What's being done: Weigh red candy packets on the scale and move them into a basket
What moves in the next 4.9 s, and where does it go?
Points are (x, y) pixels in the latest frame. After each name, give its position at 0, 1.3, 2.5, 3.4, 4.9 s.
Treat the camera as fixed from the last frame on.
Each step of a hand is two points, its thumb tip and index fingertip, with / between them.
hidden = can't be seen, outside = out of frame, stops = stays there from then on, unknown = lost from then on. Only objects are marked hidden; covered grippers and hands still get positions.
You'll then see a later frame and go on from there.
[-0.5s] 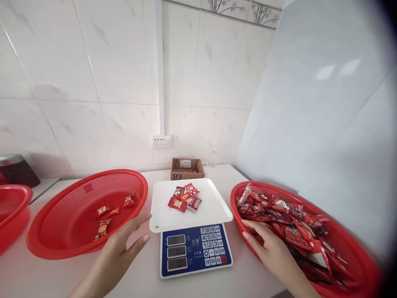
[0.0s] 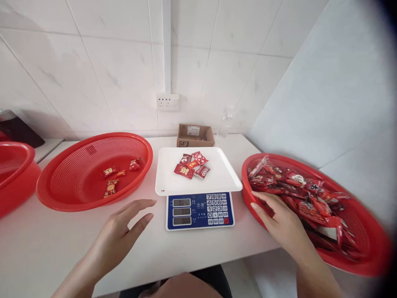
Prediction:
red candy packet with gold label: (184, 171) (184, 171) (184, 171) (184, 171) (126, 169)
dark brown candy packet: (186, 159) (186, 159) (186, 159) (186, 159) (178, 154)
red plastic basket: (14, 174) hidden hidden (87, 181) (87, 181)
left hand: (149, 216)/(153, 206) (191, 171)/(190, 162) unknown
right hand: (255, 205)/(253, 196) (201, 168)/(195, 163) (243, 193)/(240, 185) (211, 179)/(206, 170) (176, 159)/(176, 162)

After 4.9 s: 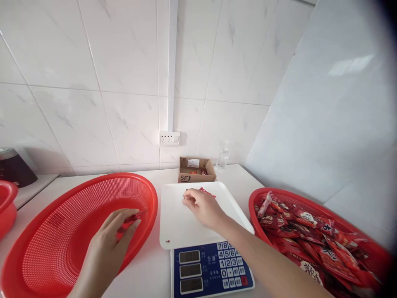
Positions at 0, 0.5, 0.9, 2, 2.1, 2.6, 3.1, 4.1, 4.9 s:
red candy packet with gold label: (131, 218) (135, 228) stops
dark brown candy packet: (185, 195) (187, 193) (181, 222) (120, 245) stops
red polka-dot candy packet: (207, 193) (207, 193) (207, 193) (192, 221) (178, 217) (125, 226) stops
small orange-red candy packet: (203, 204) (203, 204) (203, 204) (203, 204) (202, 204) (198, 205) (201, 200) (206, 254) hidden
maroon candy packet with white lettering: hidden hidden hidden hidden hidden (205, 212) (209, 223) (210, 213) (210, 229)
left hand: (140, 222)/(140, 216) (166, 234)/(166, 215) (180, 217)/(181, 211) (184, 220)/(186, 214) (170, 217)/(172, 214) (150, 228)/(150, 213) (191, 216)/(190, 203) (218, 218)/(218, 217) (204, 215)/(202, 206)
right hand: (183, 201)/(183, 204) (193, 197)/(187, 198) (190, 209)/(185, 209) (194, 222)/(189, 212) (203, 216)/(195, 207) (209, 215)/(194, 205) (203, 206)/(197, 199) (209, 211)/(202, 202) (200, 232)/(204, 237)

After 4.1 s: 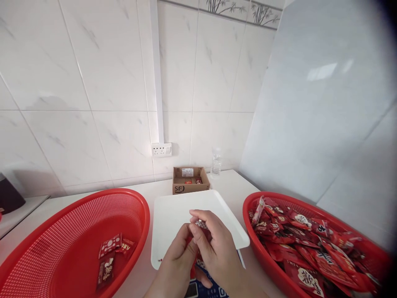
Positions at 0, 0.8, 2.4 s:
small orange-red candy packet: (194, 272) hidden (105, 240)
maroon candy packet with white lettering: (201, 225) (202, 243) (122, 238)
left hand: (203, 230)/(206, 229) (189, 228)/(190, 218) (113, 244)/(112, 222)
right hand: (195, 223)/(189, 214) (185, 247)/(190, 252) (211, 234)/(207, 229)

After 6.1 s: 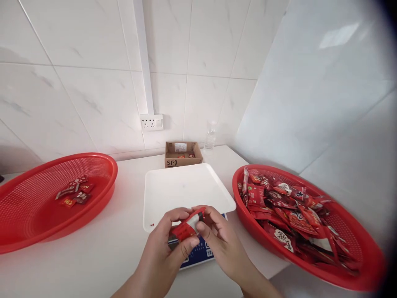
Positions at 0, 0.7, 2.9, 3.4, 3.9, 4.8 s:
large red snack packet with yellow print: (188, 227) (184, 223) (177, 184) stops
handful of small red candy packets: hidden hidden hidden hidden (257, 169) (202, 192)
left hand: (193, 231)/(187, 219) (182, 214)/(188, 218) unknown
right hand: (196, 221)/(190, 214) (195, 216)/(185, 216) (278, 193)/(267, 183) (266, 192)/(255, 180) (246, 175)/(243, 170) (201, 188)/(192, 177)

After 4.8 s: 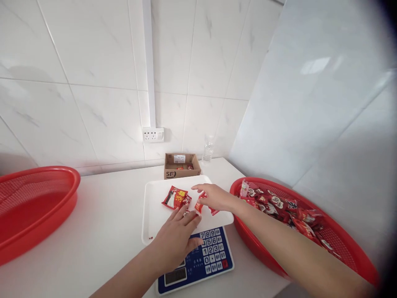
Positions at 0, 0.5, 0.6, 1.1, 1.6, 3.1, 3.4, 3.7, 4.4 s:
handful of small red candy packets: (201, 204) (194, 204) (193, 206) (186, 214) (189, 214) (183, 211) (183, 211) (187, 205) (187, 208)
red plastic basket: (31, 209) (31, 209) (31, 209) (31, 209) (31, 209) hidden (65, 227) stops
left hand: (202, 240)/(201, 219) (178, 230)/(180, 215) (174, 222)/(179, 209) (166, 218)/(174, 205) (190, 233)/(193, 214) unknown
right hand: (200, 200)/(191, 189) (199, 195)/(191, 191) (195, 200)/(190, 195) (189, 202)/(180, 195) (197, 204)/(186, 200) (194, 224)/(187, 208) (189, 218)/(183, 203) (193, 214)/(187, 199) (192, 213)/(189, 196)

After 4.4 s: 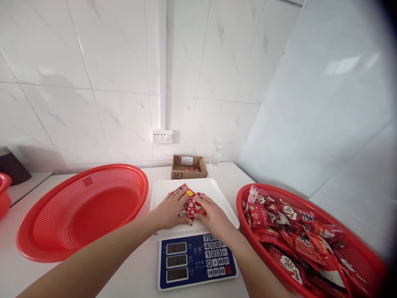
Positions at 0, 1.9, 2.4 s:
handful of small red candy packets: (192, 209) (191, 210) (200, 210)
left hand: (194, 224)/(191, 197) (130, 241)/(136, 212) (209, 225)/(207, 202)
right hand: (197, 213)/(194, 197) (234, 230)/(231, 217) (235, 231)/(232, 218)

